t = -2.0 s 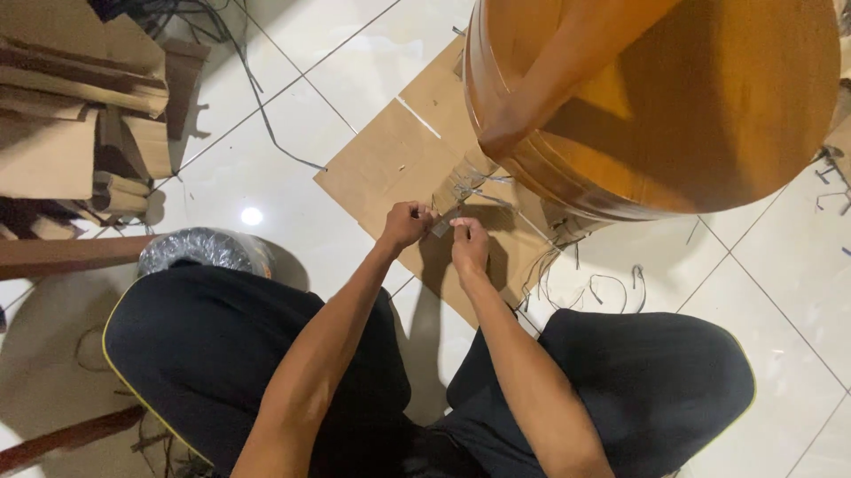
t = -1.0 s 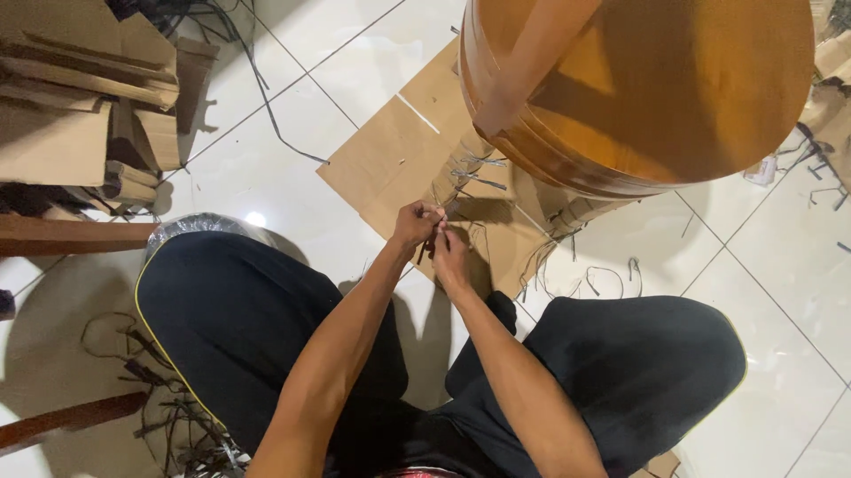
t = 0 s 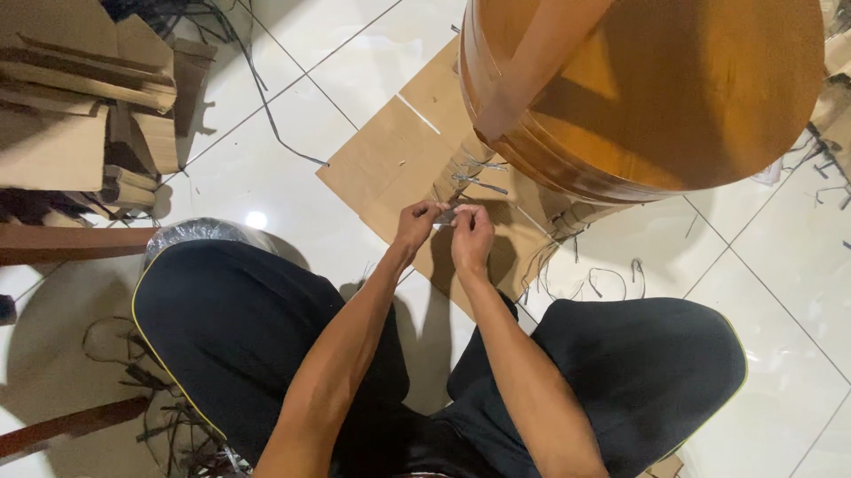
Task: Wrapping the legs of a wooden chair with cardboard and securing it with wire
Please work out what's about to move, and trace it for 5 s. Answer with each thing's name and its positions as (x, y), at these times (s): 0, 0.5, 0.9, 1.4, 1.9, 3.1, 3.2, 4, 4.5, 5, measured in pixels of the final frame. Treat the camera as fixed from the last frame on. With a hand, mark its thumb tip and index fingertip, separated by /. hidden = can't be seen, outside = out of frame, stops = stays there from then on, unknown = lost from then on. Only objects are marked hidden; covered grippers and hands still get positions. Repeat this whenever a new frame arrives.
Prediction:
left hand: (446, 205)/(446, 207) (443, 214)/(438, 225) (440, 214)/(436, 224) (441, 206)/(430, 222) (422, 202)/(416, 217) (440, 202)/(438, 200) (442, 204)/(438, 200) (438, 209)/(436, 208) stops
right hand: (463, 212)/(455, 213) (445, 218)/(443, 216) (440, 206)/(441, 209) (462, 210)/(461, 213) (477, 214)/(475, 209) (460, 216)/(468, 200) (457, 215)/(464, 202) (457, 213)/(456, 212) (445, 219)/(441, 220) (446, 221)/(443, 221)

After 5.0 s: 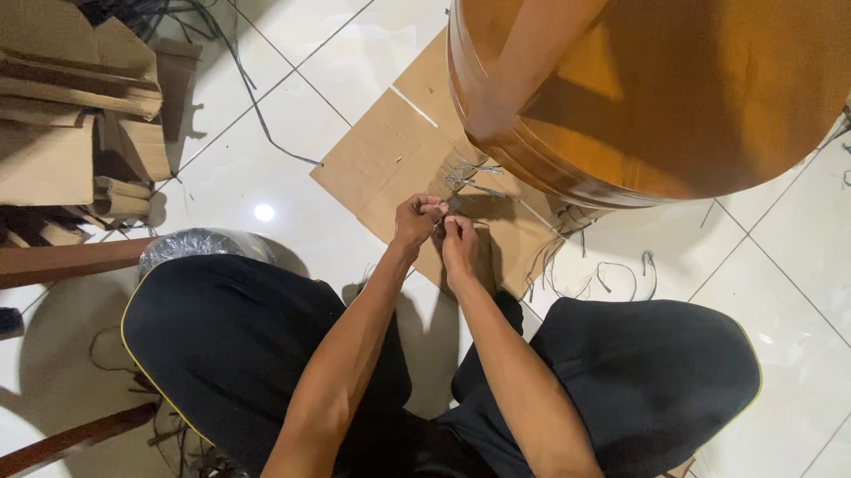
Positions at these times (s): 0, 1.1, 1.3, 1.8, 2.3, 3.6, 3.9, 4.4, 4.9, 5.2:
grey tie string: (649, 267) (649, 267) (649, 267) (649, 267) (649, 267) (649, 267) (649, 267) (649, 267) (630, 267) (647, 272)
left hand: (445, 207)/(438, 199) (446, 211)/(441, 207) (444, 212)/(441, 206) (442, 210)/(442, 206) (436, 211)/(440, 204) (423, 206)/(421, 202) (406, 227)/(401, 226) (421, 250)/(419, 242) (424, 258)/(423, 251) (439, 256)/(434, 249)
right hand: (448, 219)/(445, 219) (446, 205)/(452, 205) (447, 204)/(452, 204) (447, 209)/(449, 206) (441, 220)/(442, 207) (484, 218)/(478, 219) (516, 252)/(516, 251) (579, 283)/(586, 275) (582, 304)/(584, 308) (596, 278)/(630, 280)

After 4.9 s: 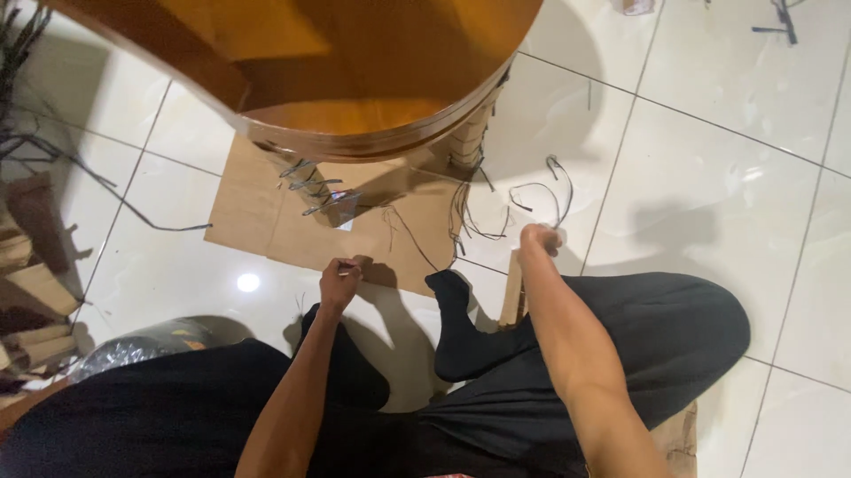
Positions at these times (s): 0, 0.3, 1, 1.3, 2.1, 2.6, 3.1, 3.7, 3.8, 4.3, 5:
grey tie string: (564, 186) (558, 189) (349, 277) (346, 269) (356, 272) (364, 266) (353, 274) (327, 223) (332, 216) (302, 234) (317, 239)
left hand: (358, 271)/(356, 265) (368, 263)/(363, 259) (340, 246)/(358, 255) (365, 260)/(378, 275) (364, 272)/(378, 275) (373, 282)/(385, 287) (358, 291)/(356, 280) (311, 209)/(313, 209) (314, 197)/(316, 198) (287, 232)/(292, 229) (335, 233)/(338, 232)
right hand: (542, 241)/(547, 243) (526, 214)/(556, 202) (370, 286)/(370, 279) (351, 260)/(365, 253) (519, 193)/(544, 202) (371, 253)/(364, 257) (365, 240)/(364, 237) (364, 202)/(376, 203) (368, 194)/(374, 199) (351, 217)/(357, 224) (335, 244)/(331, 247)

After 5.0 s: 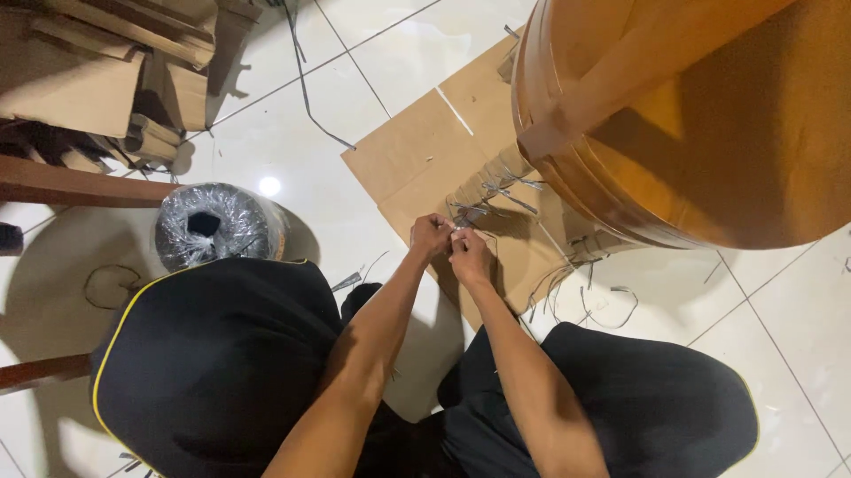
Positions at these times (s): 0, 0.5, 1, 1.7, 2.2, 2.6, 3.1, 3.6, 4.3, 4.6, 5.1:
right hand: (457, 242)/(451, 241) (448, 240)/(444, 238) (453, 228)/(456, 229) (456, 233)/(453, 234) (450, 237)/(446, 238) (452, 241)/(449, 243) (459, 238)/(455, 239) (463, 221)/(458, 223) (449, 226)/(450, 229) (449, 225)/(453, 232) (478, 226)/(478, 225)

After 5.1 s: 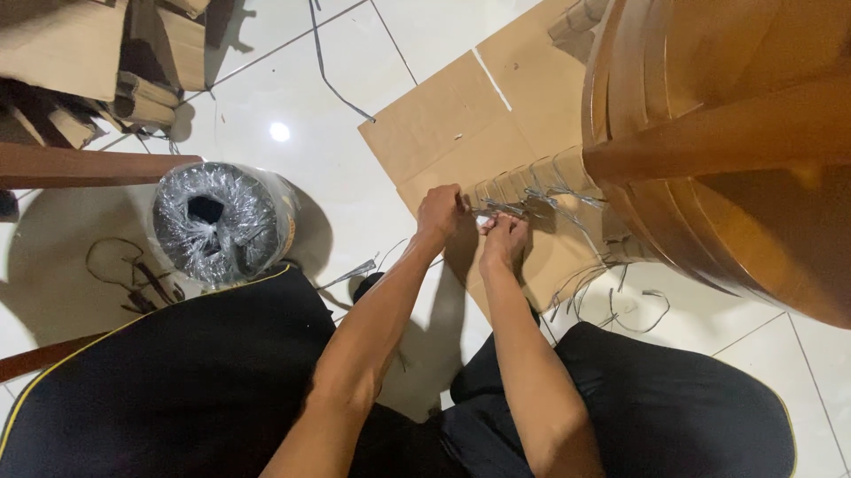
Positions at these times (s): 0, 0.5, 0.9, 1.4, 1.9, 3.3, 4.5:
left hand: (460, 208)/(462, 208) (460, 210)/(461, 210) (464, 215)/(465, 208) (475, 217)/(467, 206) (467, 211)/(468, 212) stops
right hand: (504, 215)/(504, 213) (507, 216)/(500, 213) (502, 213)/(496, 211) (502, 215)/(500, 214) (488, 218)/(485, 216) (485, 218)/(487, 216) (484, 220)/(483, 229)

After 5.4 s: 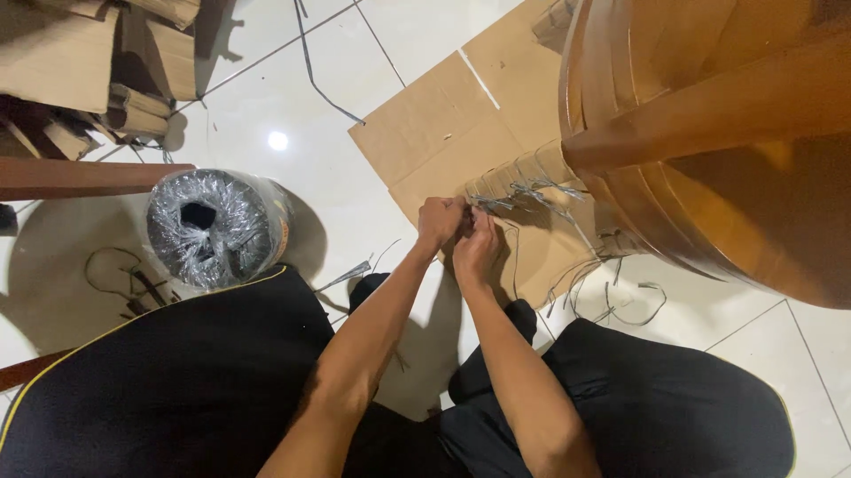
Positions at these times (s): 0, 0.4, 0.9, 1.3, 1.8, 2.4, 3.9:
grey tie string: (468, 206) (466, 208) (466, 209) (467, 209) (472, 210) (471, 208) (503, 221)
left hand: (462, 203)/(464, 214) (460, 206)/(460, 215) (460, 213)/(466, 209) (459, 214)/(459, 212) (460, 206)/(459, 206) (458, 205)/(459, 203) (432, 100)/(418, 120)
right hand: (469, 223)/(471, 209) (473, 212)/(472, 210) (475, 212)/(471, 213) (473, 217)/(470, 213) (485, 217)/(495, 215) (491, 214)/(501, 213) outside

